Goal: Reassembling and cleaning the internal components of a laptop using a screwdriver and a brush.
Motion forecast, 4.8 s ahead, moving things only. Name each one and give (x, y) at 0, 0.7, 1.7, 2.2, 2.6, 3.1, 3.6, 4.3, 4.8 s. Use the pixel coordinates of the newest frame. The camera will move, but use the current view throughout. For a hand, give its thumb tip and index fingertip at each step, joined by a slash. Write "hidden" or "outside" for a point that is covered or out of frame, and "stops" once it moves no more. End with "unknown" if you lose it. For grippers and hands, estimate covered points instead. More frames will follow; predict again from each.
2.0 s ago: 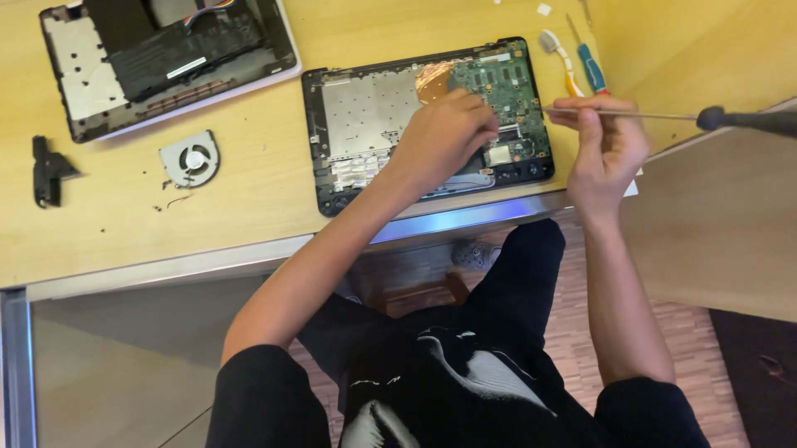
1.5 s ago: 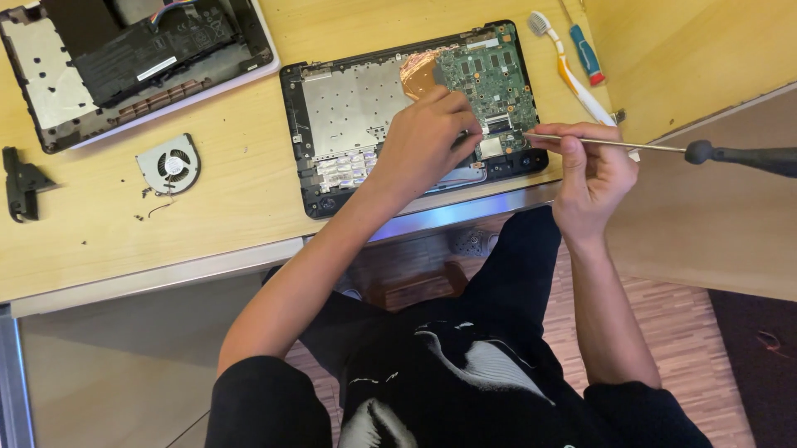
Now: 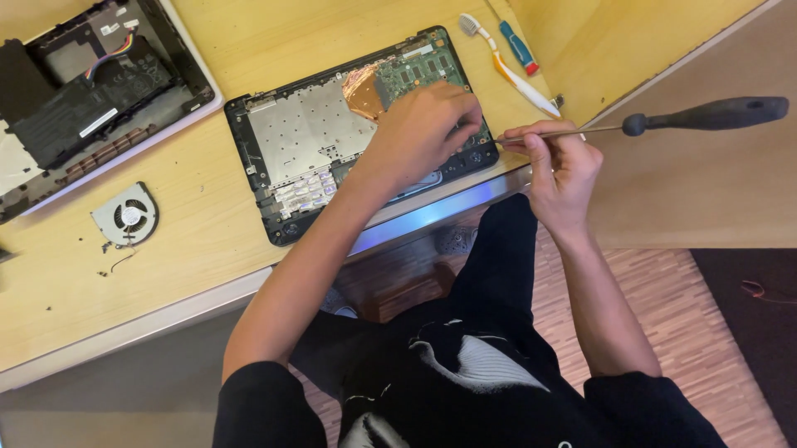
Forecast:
long black-handled screwdriver: (638, 124) (669, 145) (668, 144) (637, 111) (625, 101) (586, 46) (550, 51) (560, 50) (542, 57)
left hand: (474, 126)/(466, 133) (478, 136)/(473, 136) (475, 146)/(479, 147) (480, 145)/(484, 140) (478, 142)/(483, 138) (476, 133)/(482, 134) (510, 136)/(493, 128) (509, 133)/(496, 134) (504, 125)/(496, 124)
right hand: (529, 130)/(519, 133) (559, 136)/(542, 138) (554, 138)/(541, 139) (528, 127)/(521, 133) (520, 124)/(516, 130) (502, 113)/(509, 117) (481, 117)/(502, 126) (473, 119)/(516, 123) (481, 106)/(507, 121)

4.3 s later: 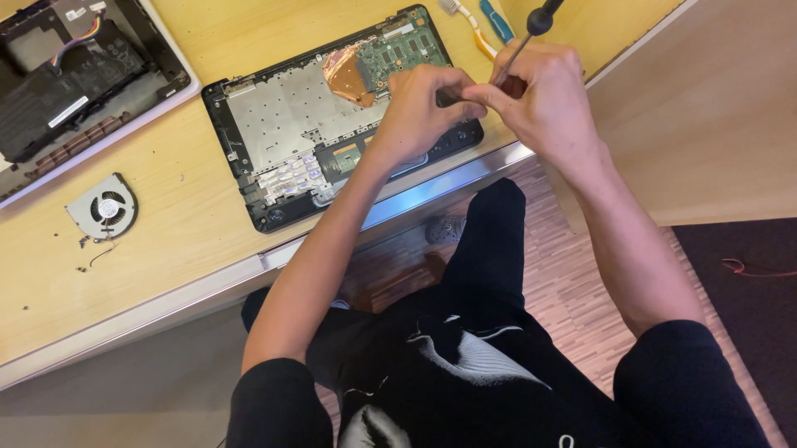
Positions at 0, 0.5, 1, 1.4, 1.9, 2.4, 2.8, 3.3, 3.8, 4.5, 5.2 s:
long black-handled screwdriver: (539, 22) (521, 30) (531, 36) (543, 26) (530, 29) (530, 30) (503, 21) (475, 11) (465, 21) (450, 39) outside
left hand: (492, 110)/(479, 112) (487, 102)/(478, 101) (497, 106)/(482, 101) (482, 101)/(494, 99) (484, 105)/(502, 96) (488, 103)/(482, 107) (332, 173)/(278, 128) (68, 279)/(65, 261) (76, 271)/(66, 255) (52, 257)/(58, 258) (418, 63)/(416, 58)
right hand: (456, 97)/(498, 99) (463, 83)/(490, 97) (469, 88)/(494, 91) (481, 81)/(478, 75) (478, 86)/(474, 71) (466, 85)/(489, 81) (537, 32)/(526, 50) (495, 49)/(490, 56) (489, 51)/(484, 58) (473, 60)/(475, 70) (485, 25)/(478, 56)

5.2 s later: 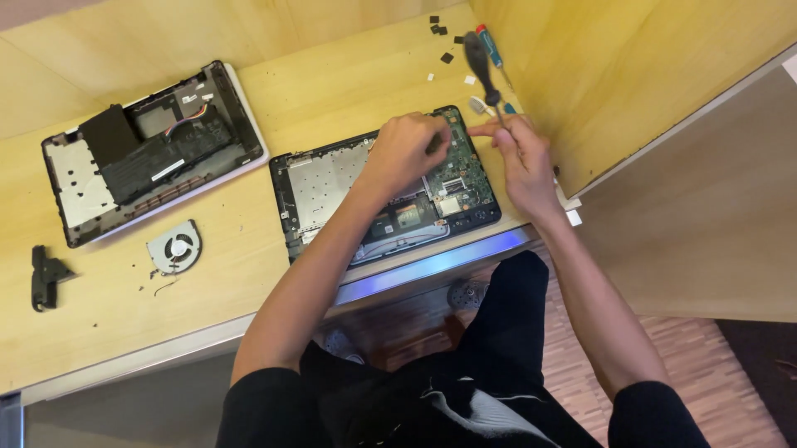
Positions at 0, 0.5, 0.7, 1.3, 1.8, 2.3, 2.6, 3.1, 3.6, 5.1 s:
long black-handled screwdriver: (491, 95) (460, 87) (463, 89) (503, 84) (530, 18) (507, 32) (498, 32) (450, 48) (456, 36) (449, 21)
left hand: (444, 149)/(442, 146) (441, 113)/(443, 115) (436, 105)/(433, 106) (429, 120)/(441, 122) (444, 120)/(446, 114) (445, 122)/(448, 112) (441, 122)/(448, 112) (460, 108)/(459, 96) (459, 104)/(459, 97) (457, 101)/(465, 92)
right hand: (499, 129)/(492, 151) (476, 125)/(475, 146) (476, 124)/(480, 146) (508, 120)/(495, 136) (487, 56)/(475, 77) (474, 70)/(467, 87) (470, 67)/(463, 86) (436, 72)/(456, 84) (437, 92)/(454, 86) (449, 80)/(459, 81)

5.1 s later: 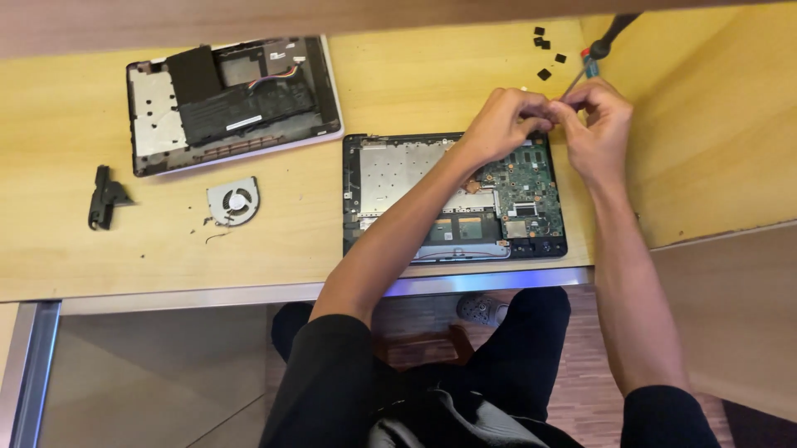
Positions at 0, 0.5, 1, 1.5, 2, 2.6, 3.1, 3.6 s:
long black-handled screwdriver: (599, 49) (609, 69) (520, 96) (493, 102) (482, 108) stops
black laptop bottom cover: (233, 105) (233, 105) (233, 105) (233, 105) (226, 96) (243, 98) (160, 117) (143, 120)
white laptop lid panel: (252, 154) (252, 154) (252, 154) (252, 154) (252, 154) (252, 154) (247, 107) (235, 109)
left hand: (549, 125)/(560, 117) (513, 90)/(535, 81) (499, 98)/(524, 101) (462, 101)/(486, 100) (122, 95)/(123, 78) (145, 109)/(146, 113) (47, 148)/(49, 141) (43, 173)/(42, 166)
right hand: (549, 102)/(562, 105) (599, 83)/(585, 95) (548, 113)/(534, 98) (544, 112)/(530, 109) (549, 90)/(535, 87) (349, 110)/(339, 97) (296, 125)/(343, 86) (277, 102)/(309, 84)

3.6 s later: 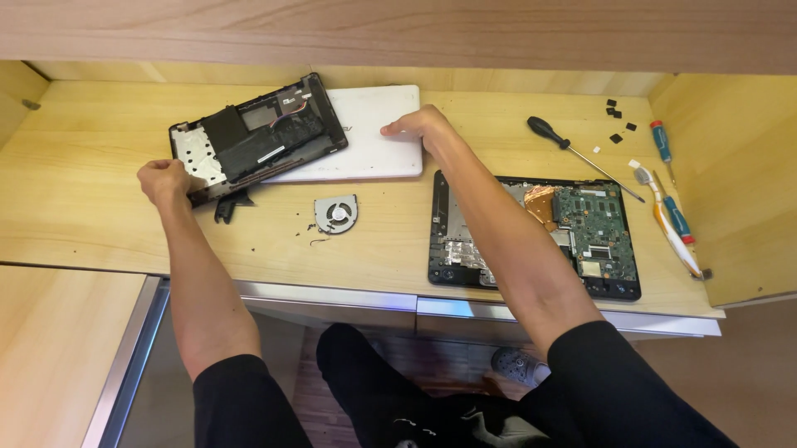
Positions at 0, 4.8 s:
black laptop bottom cover: (257, 138) (284, 137)
left hand: (174, 170)/(175, 164) (157, 224)/(173, 231)
right hand: (379, 133)/(404, 123) outside

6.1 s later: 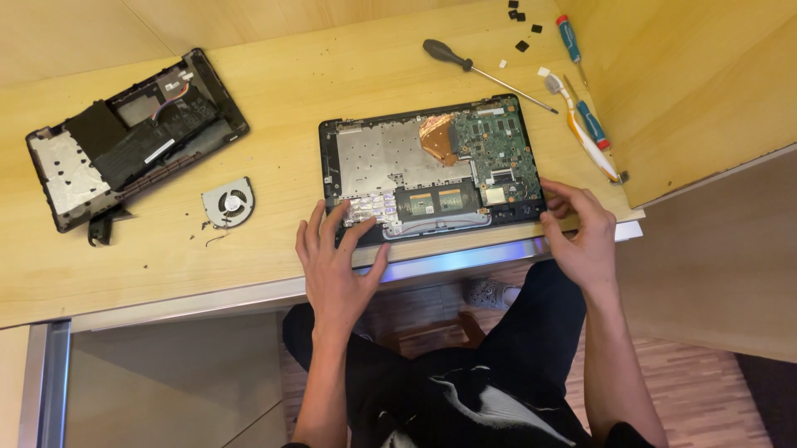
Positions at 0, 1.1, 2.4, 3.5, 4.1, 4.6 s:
black laptop battery with cable: (148, 139) (148, 139) (160, 131) (300, 126) (330, 98) (308, 78)
left hand: (386, 245)/(373, 221) (393, 246)/(373, 228) (181, 153)/(138, 112) (322, 159)/(301, 97) (347, 124)/(327, 81) (329, 88)/(298, 57)
right hand: (544, 214)/(542, 181) (526, 87)/(523, 86) (527, 88)/(518, 88) (531, 77)/(525, 77) (540, 76)/(533, 75) (600, 81)/(586, 76)

